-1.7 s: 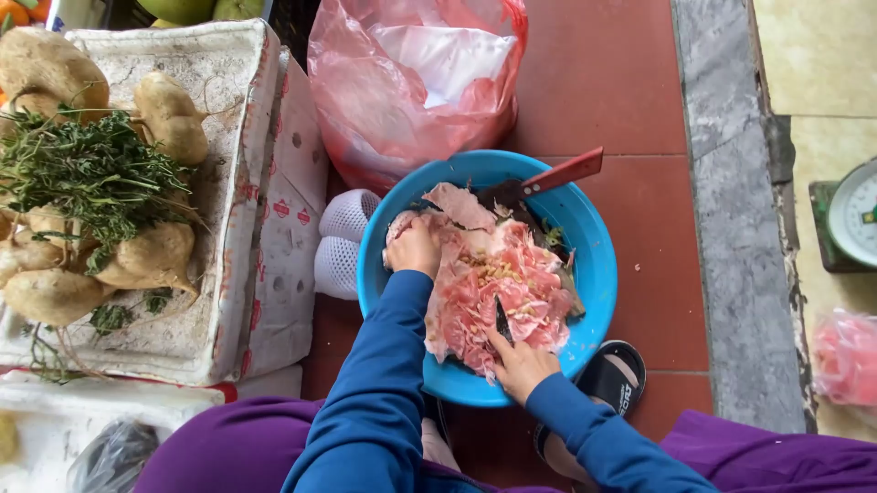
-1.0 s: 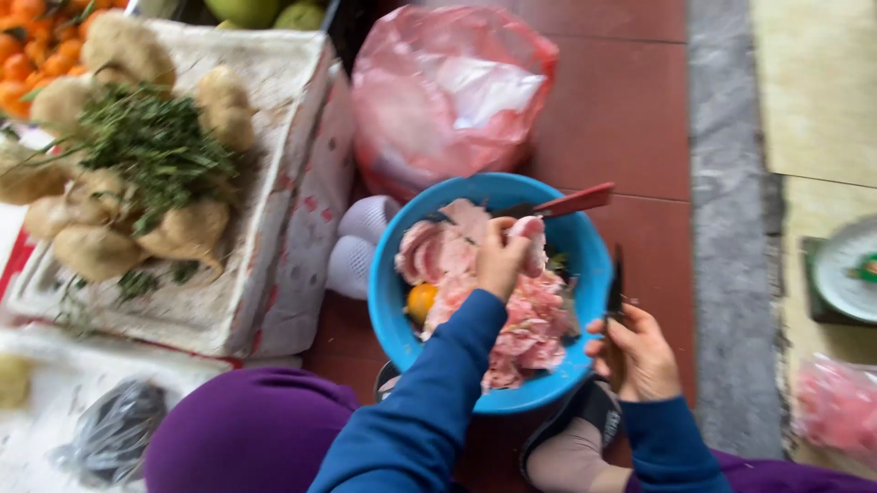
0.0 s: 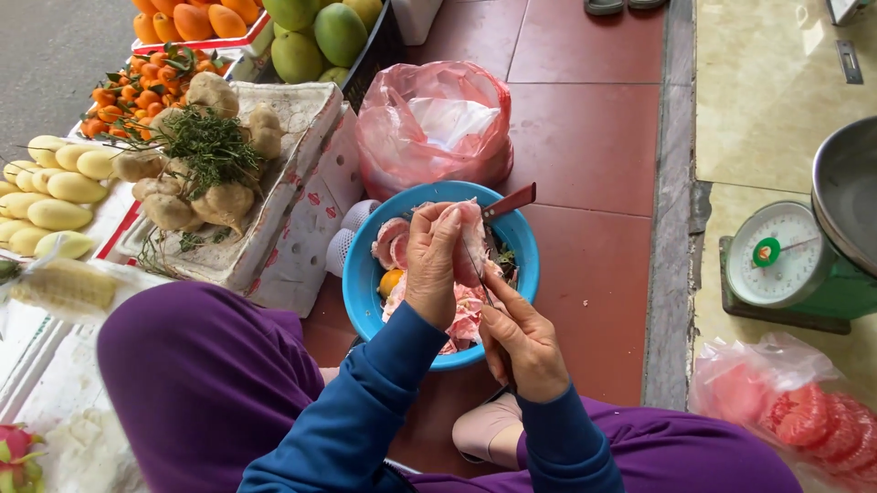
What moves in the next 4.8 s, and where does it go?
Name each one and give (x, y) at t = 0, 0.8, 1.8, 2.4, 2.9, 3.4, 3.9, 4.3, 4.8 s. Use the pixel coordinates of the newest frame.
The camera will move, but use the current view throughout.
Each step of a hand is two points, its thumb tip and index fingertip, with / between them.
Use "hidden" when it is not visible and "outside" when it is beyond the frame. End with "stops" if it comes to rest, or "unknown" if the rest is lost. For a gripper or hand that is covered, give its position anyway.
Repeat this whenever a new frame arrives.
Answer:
small knife with dark blade and brown wooden handle: (489, 304) (475, 279) (434, 224) (455, 203) (437, 248) (422, 284) stops
pink pomelo segment: (467, 244) (468, 246) (424, 225) (421, 226) (396, 219) (406, 212) (427, 222) (436, 213) (434, 218)
left hand: (451, 218)/(454, 211) (452, 219)/(462, 217) (416, 208)/(428, 190) (418, 203)/(435, 198) (392, 195)/(410, 200) (395, 186)/(406, 188) (415, 200)/(433, 200) (434, 207)/(445, 190) (419, 199)/(439, 190)
right hand: (494, 314)/(486, 269) (468, 303)/(484, 252) (435, 249)/(434, 207) (476, 208)/(459, 173) (493, 255)/(492, 258) (438, 230)/(442, 227) (439, 219)/(438, 221) (448, 210)/(444, 227) (463, 215)/(460, 232)

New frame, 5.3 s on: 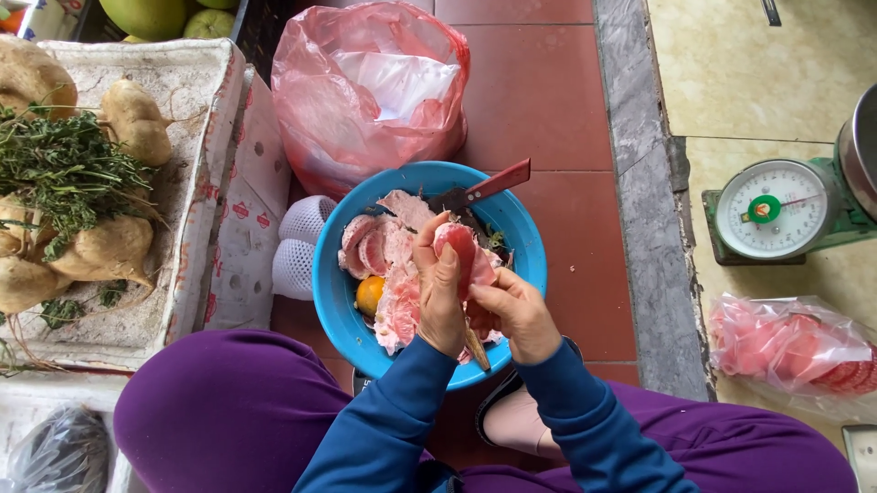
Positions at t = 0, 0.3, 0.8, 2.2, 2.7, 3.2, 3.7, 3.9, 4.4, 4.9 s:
pink pomelo segment: (458, 257) (443, 265) (462, 272) (498, 252) (506, 262) (492, 265) (494, 268) (495, 270) (499, 274) (503, 279)
left hand: (449, 249)/(444, 213) (407, 245)/(430, 231) (433, 242)/(468, 237) (488, 263)/(470, 237) (494, 264)/(492, 243) (508, 272)/(489, 247) (516, 273)/(497, 242) (515, 269)/(509, 250) (502, 269)/(507, 261) (519, 292)/(508, 263)
right hand: (477, 290)/(476, 291) (471, 301)/(474, 304) (556, 228)/(551, 231) (531, 241)/(531, 240) (546, 246)/(543, 246) (524, 261)/(525, 257) (521, 270)/(520, 266) (518, 274)/(516, 270) (522, 268)/(519, 265) (522, 273)/(523, 273)

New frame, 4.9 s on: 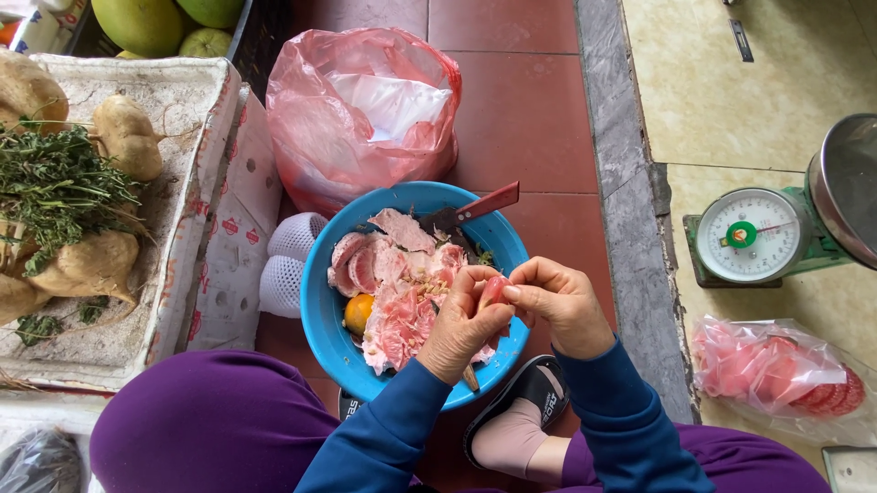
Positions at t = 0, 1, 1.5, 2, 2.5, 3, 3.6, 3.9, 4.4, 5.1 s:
pink pomelo segment: (492, 296) (465, 278) (448, 275) (466, 285) (456, 288) (435, 285) (440, 271) (455, 282) (462, 295) (459, 295)
left hand: (507, 308)/(497, 280) (458, 258)/(452, 246) (447, 258)/(440, 248) (474, 263)/(473, 273) (459, 266)/(464, 277) (426, 261)/(435, 251) (410, 259)/(432, 233) (445, 265)/(446, 250) (452, 266)/(462, 260) (449, 273)/(459, 269)
right hand: (510, 289)/(511, 290) (493, 294)/(492, 302) (460, 314)/(468, 317) (534, 270)/(535, 279) (518, 259)/(521, 267) (501, 265)/(501, 271) (479, 271)/(481, 262) (456, 275)/(461, 271) (485, 283)/(487, 268) (474, 289)/(476, 284)

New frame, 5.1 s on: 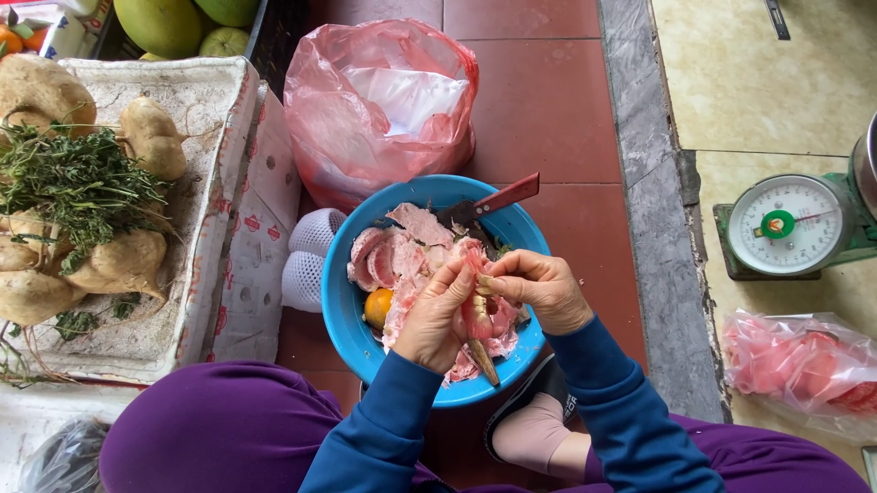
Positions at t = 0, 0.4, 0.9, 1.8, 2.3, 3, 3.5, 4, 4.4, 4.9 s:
pink pomelo segment: (474, 290) (472, 287) (459, 273) (456, 280) stops
left hand: (464, 268)/(475, 263) (462, 260)/(472, 258) (450, 256)/(443, 247) (438, 250)/(442, 245) (437, 252)/(438, 244) (435, 249)/(440, 242) (430, 245)/(438, 247) (428, 247)/(434, 241) (432, 249)/(432, 244) (460, 254)/(447, 240)
right hand: (489, 284)/(491, 279) (487, 283)/(490, 277) (483, 276)/(489, 269) (465, 286)/(469, 277) (468, 292)/(470, 290) (463, 299)/(465, 296) (467, 292)/(466, 295) (469, 296)/(465, 301) (459, 311)/(457, 306) (456, 321)/(465, 323)

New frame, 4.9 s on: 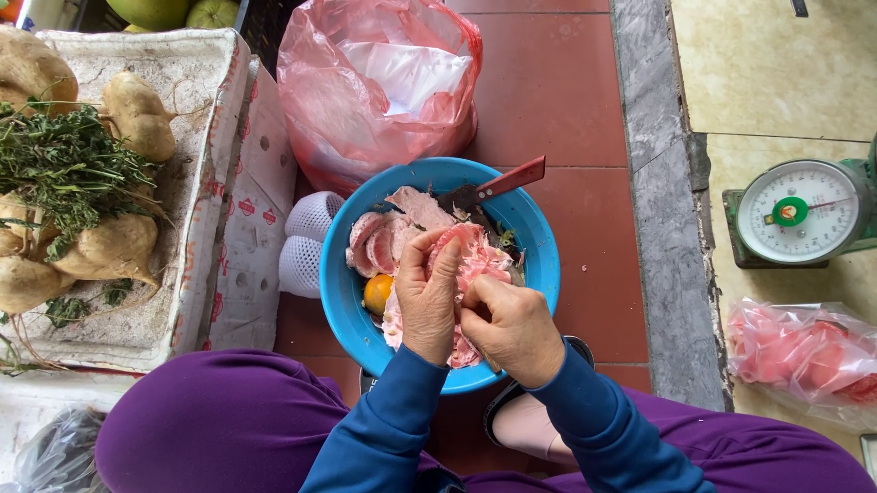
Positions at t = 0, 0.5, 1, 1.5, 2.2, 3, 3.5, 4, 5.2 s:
small knife with dark blade and brown wooden handle: (491, 362) (491, 362) (491, 362) (491, 362) (491, 362) (491, 362) (491, 362) (491, 362) (485, 342)
pink pomelo segment: (452, 264) (453, 264) (454, 265) (453, 265) (455, 268) (459, 270) (461, 275) (470, 276) (449, 274)
left hand: (461, 241)/(447, 226) (466, 246)/(452, 233) (471, 247)/(457, 234) (463, 242)/(453, 233) (448, 238)/(445, 229) (450, 240)/(448, 231) (442, 240)/(454, 235) (440, 238)/(459, 227) (418, 234)/(451, 240)
right hand: (456, 312)/(466, 314) (458, 306)/(467, 306) (455, 305)/(471, 307) (457, 301)/(469, 305) (471, 292)/(468, 277) (477, 301)/(475, 298) (488, 270)/(482, 259) (479, 281)/(479, 260) (471, 353)/(483, 307)

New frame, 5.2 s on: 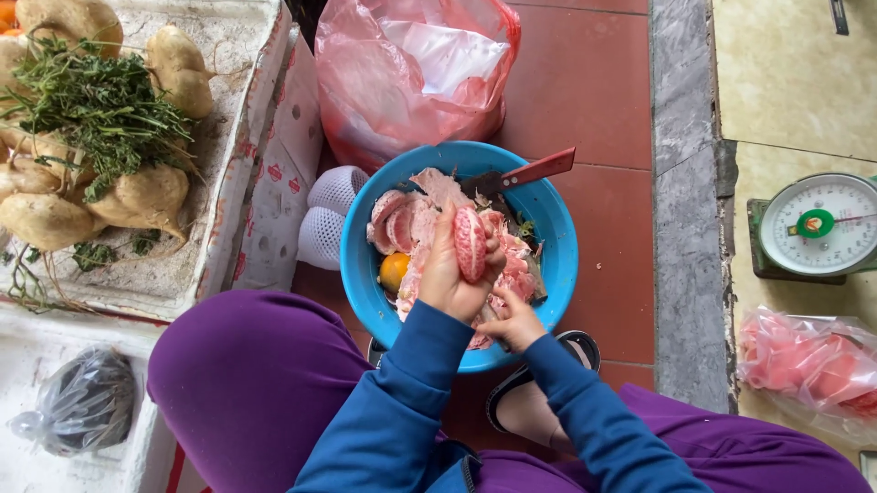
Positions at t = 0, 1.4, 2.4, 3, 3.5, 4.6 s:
small knife with dark blade and brown wooden handle: (491, 322) (513, 196) (541, 221) (565, 227) (581, 204) (662, 185)
pink pomelo segment: (469, 245) (483, 173) (487, 180) (490, 185) (509, 189) (502, 184)
left hand: (443, 203)/(473, 213) (443, 135)/(484, 148) (440, 139)/(485, 155) (442, 147)/(478, 148) (470, 145)/(482, 134) (468, 142)/(464, 118)
right hand: (476, 332)/(491, 289) (530, 281)/(535, 229) (529, 293)/(533, 233) (523, 293)/(536, 232) (541, 278)/(544, 222) (544, 285)/(555, 217)

